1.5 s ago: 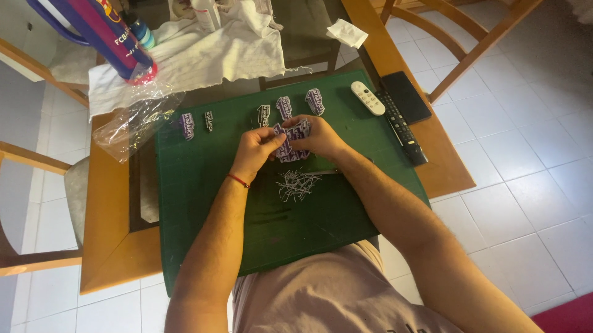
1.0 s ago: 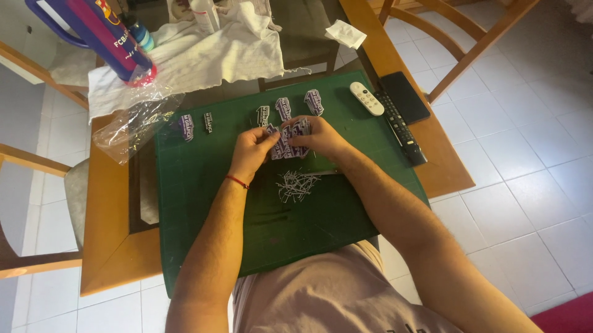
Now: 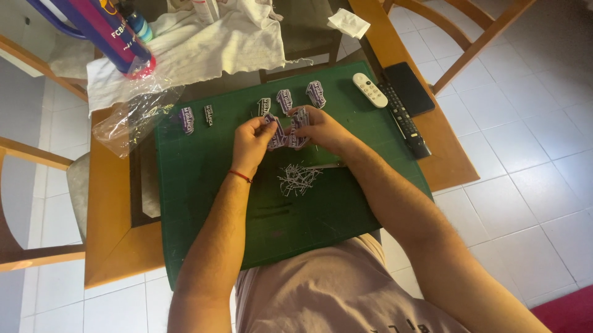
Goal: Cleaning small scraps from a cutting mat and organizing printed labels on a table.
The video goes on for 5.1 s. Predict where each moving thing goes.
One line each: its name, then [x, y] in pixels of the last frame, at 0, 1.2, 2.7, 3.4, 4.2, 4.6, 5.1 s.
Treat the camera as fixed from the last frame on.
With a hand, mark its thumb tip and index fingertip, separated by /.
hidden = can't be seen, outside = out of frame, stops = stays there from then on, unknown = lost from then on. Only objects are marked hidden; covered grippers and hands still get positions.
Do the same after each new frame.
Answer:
left hand: [277, 122]/[278, 124] [289, 130]/[288, 129] [282, 125]/[282, 126] [285, 127]/[285, 120] [277, 124]/[278, 128] [280, 124]/[279, 127] [290, 131]/[289, 129]

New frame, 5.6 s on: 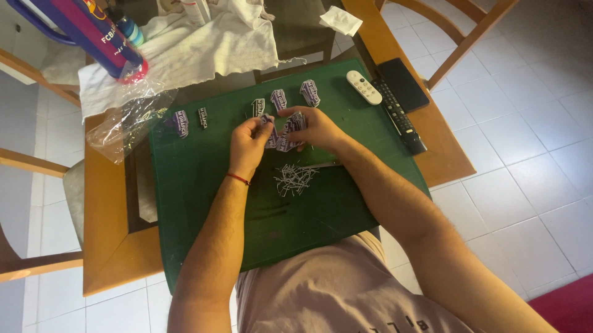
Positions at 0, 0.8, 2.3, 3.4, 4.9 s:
left hand: [272, 123]/[273, 123] [271, 124]/[273, 124] [277, 131]/[283, 120] [296, 151]/[292, 137] [294, 163]/[274, 107]
right hand: [289, 137]/[279, 113] [289, 138]/[278, 118] [286, 140]/[279, 114] [283, 128]/[276, 117] [277, 146]/[270, 128]

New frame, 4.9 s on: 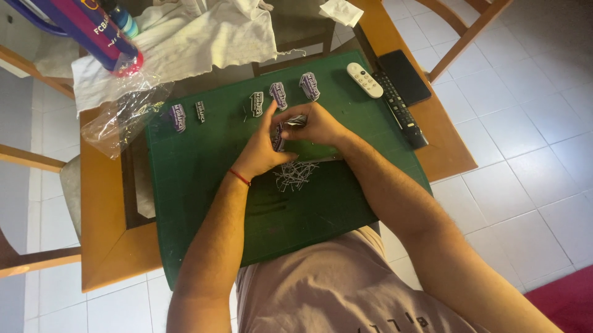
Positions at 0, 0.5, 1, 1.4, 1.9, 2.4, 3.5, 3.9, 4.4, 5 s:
stack of purple printed labels: [284, 130] [284, 128] [288, 121] [285, 118] [286, 119] [284, 117] [282, 118] [284, 120] [285, 121] [281, 118]
left hand: [293, 158]/[273, 101] [300, 150]/[270, 92] [289, 132]/[284, 121] [280, 126]/[273, 120] [279, 122]/[269, 115] [283, 125]/[273, 108] [276, 117]/[271, 116] [282, 124]/[279, 124] [282, 121]/[279, 123] [268, 116]/[266, 119]
right hand: [276, 141]/[269, 122] [276, 135]/[275, 122] [283, 128]/[282, 109] [289, 123]/[288, 106] [286, 121]/[284, 109] [283, 121]/[285, 112] [285, 124]/[283, 111] [281, 129]/[280, 112] [284, 131]/[284, 112] [286, 120]/[285, 112]

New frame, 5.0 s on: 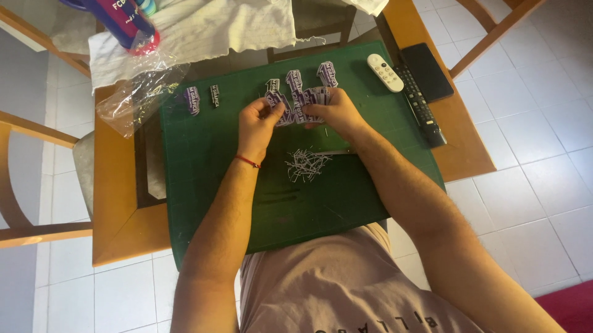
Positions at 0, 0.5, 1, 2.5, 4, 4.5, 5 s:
stack of purple printed labels: [297, 106] [300, 109] [297, 108] [295, 107] [297, 112] [301, 109] [301, 119]
left hand: [284, 104]/[282, 107] [297, 113]/[293, 112] [285, 103]/[285, 108] [285, 102]/[286, 101] [298, 109]/[298, 112] [300, 113]/[302, 95] [301, 129]/[305, 114]
right hand: [302, 109]/[302, 101] [297, 116]/[297, 105] [301, 112]/[298, 95] [304, 111]/[297, 96] [306, 89]/[297, 98] [296, 136]/[290, 110] [309, 127]/[297, 97]

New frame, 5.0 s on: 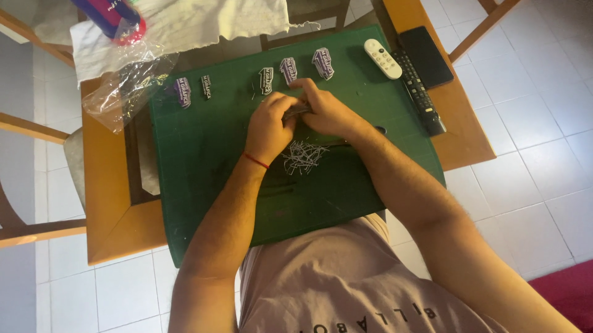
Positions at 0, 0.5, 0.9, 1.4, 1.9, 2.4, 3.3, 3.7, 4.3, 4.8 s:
left hand: [296, 119]/[300, 104] [292, 127]/[288, 105] [283, 139]/[288, 114] [287, 130]/[288, 110] [287, 132]/[289, 111] [291, 123]/[296, 106] [286, 118]/[296, 101] [287, 118]/[296, 102] [284, 130]/[287, 112] [285, 126]/[287, 115]
right hand: [305, 118]/[291, 87] [305, 115]/[295, 95] [307, 114]/[303, 98] [301, 114]/[301, 98] [303, 112]/[301, 98] [304, 111]/[304, 98] [303, 106]/[312, 109] [304, 105]/[307, 101] [300, 108]/[295, 100] [301, 109]/[294, 105]

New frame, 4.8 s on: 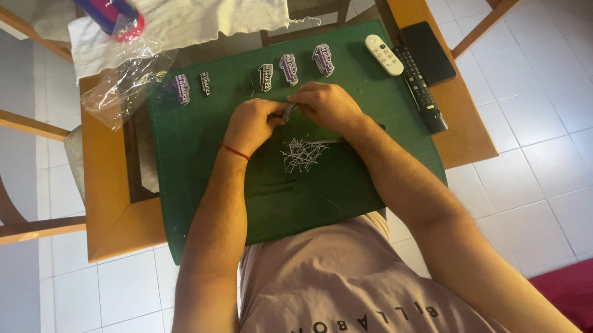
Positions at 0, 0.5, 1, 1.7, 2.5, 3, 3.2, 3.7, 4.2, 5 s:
stack of purple printed labels: [289, 110] [289, 109] [288, 103] [293, 55] [289, 64] [285, 66] stops
left hand: [284, 123]/[287, 112] [283, 119]/[287, 109] [289, 112]/[283, 109] [265, 91]/[250, 80] [276, 104]/[249, 78] [279, 104]/[250, 76] [280, 104]/[250, 76] [280, 104]/[251, 75] [281, 103]/[251, 76] [277, 100]/[274, 91]
right hand: [301, 106]/[293, 102] [300, 106]/[291, 101] [297, 104]/[290, 98] [297, 56]/[298, 49] [293, 65]/[291, 52] [282, 92]/[279, 32] [297, 96]/[280, 50] [296, 95]/[277, 61] [293, 80]/[289, 65] [308, 137]/[312, 106]

